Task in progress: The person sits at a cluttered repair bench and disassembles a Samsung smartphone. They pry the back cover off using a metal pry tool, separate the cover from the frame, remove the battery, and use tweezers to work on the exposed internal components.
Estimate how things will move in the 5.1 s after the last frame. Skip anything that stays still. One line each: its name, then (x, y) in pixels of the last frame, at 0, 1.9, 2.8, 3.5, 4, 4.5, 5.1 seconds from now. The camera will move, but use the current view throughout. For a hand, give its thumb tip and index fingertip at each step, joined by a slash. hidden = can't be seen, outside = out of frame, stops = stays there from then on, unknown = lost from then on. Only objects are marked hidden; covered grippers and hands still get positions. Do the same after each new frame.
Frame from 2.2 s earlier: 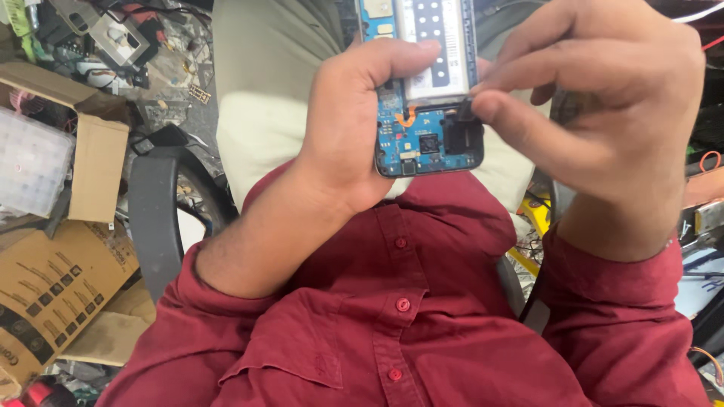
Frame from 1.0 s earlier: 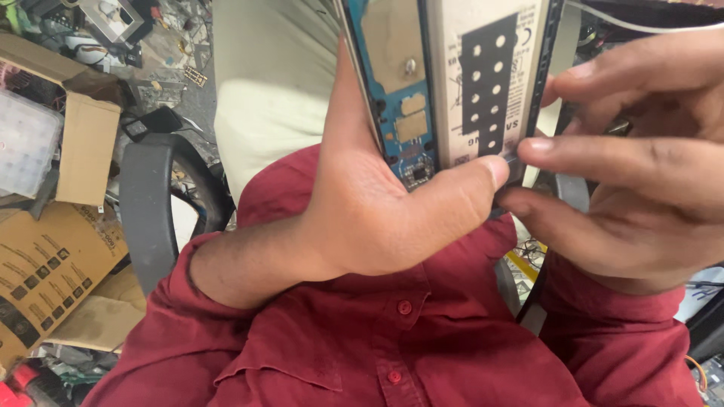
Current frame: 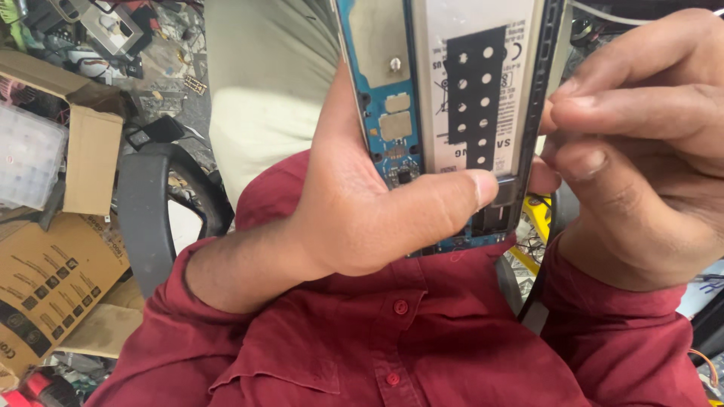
opened gold Samsung smartphone: (450, 96) (407, 59) (400, 53) (314, 123) (320, 110) (323, 112) (323, 104)
left hand: (470, 185)/(446, 47) (443, 128)/(423, 11) (444, 123)/outside (406, 209)/(452, 98) (417, 192)/(445, 68) (424, 190)/(462, 75) (426, 183)/(462, 65)
right hand: (576, 140)/(581, 112) outside outside (535, 239)/(546, 219) (529, 215)/(538, 192) (518, 197)/(523, 184) (535, 181)/(541, 182)

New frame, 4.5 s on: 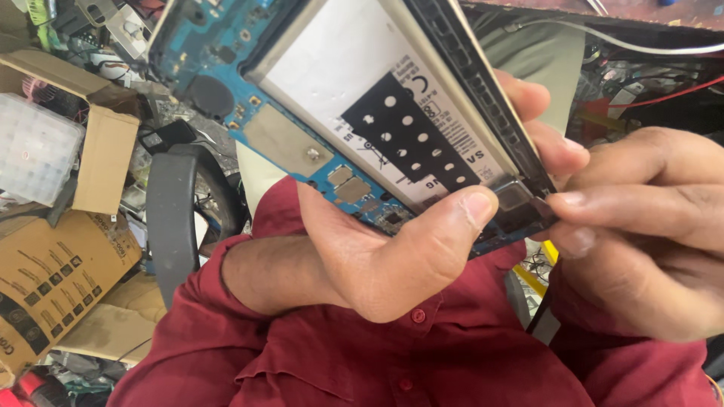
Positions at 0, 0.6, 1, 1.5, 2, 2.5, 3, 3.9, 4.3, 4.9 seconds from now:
opened gold Samsung smartphone: (368, 119) (367, 111) (377, 127) (490, 320) (438, 300) (422, 275) (483, 320) hidden hidden hidden
left hand: (463, 197)/(502, 90) (464, 191)/(501, 81) (478, 197)/(511, 97) (538, 239)/(481, 186) (547, 233)/(467, 182) (569, 205)/(524, 138) (641, 236)/(555, 219) unknown
right hand: (547, 208)/(556, 196) (561, 194)/(568, 196) (532, 196)/(568, 189) (512, 182)/(556, 178) (528, 207)/(577, 185) (553, 211)/(617, 186) (607, 231)/(683, 202) outside outside outside

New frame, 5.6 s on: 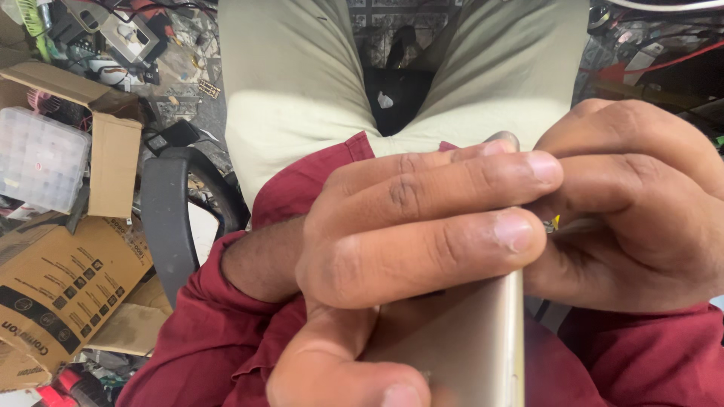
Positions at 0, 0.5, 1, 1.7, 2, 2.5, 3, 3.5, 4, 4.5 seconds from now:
opened gold Samsung smartphone: (452, 345) (341, 107) (220, 81) (129, 3) (129, 22) (131, 64) (152, 62) (166, 63) stops
metal tweezers: hidden hidden hidden (517, 111) (482, 200) (479, 204) (459, 184) (479, 152) (473, 158) (464, 148)
left hand: (467, 358)/(415, 316) (499, 169)/(485, 28) (273, 109)/(257, 42) (218, 48)/outside (238, 73)/outside (261, 110)/outside (276, 106)/outside (299, 94)/outside (290, 90)/outside (296, 94)/outside
right hand: (466, 242)/(514, 174) (644, 101)/(709, 76) (464, 13)/(491, 2) (465, 108)/(517, 38) (420, 187)/(437, 129) (423, 177)/(445, 137) (407, 165)/(416, 136) (412, 153)/(433, 131) (431, 149)/(456, 110) (417, 127)/(438, 104)

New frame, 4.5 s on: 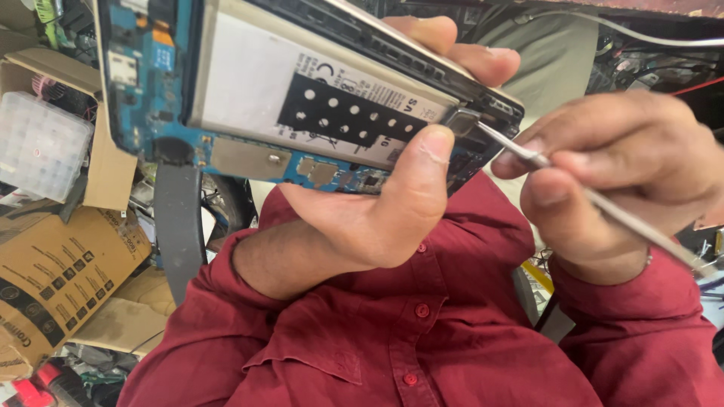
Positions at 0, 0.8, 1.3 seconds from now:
opened gold Samsung smartphone: (311, 96) (338, 114) (384, 66)
metal tweezers: (594, 198) (601, 154) hidden
left hand: (437, 136)/(425, 19) (453, 151)/(451, 62) (437, 107)/(430, 12)
right hand: (541, 173)/(567, 155) (565, 146)/(567, 151) outside/(672, 80)

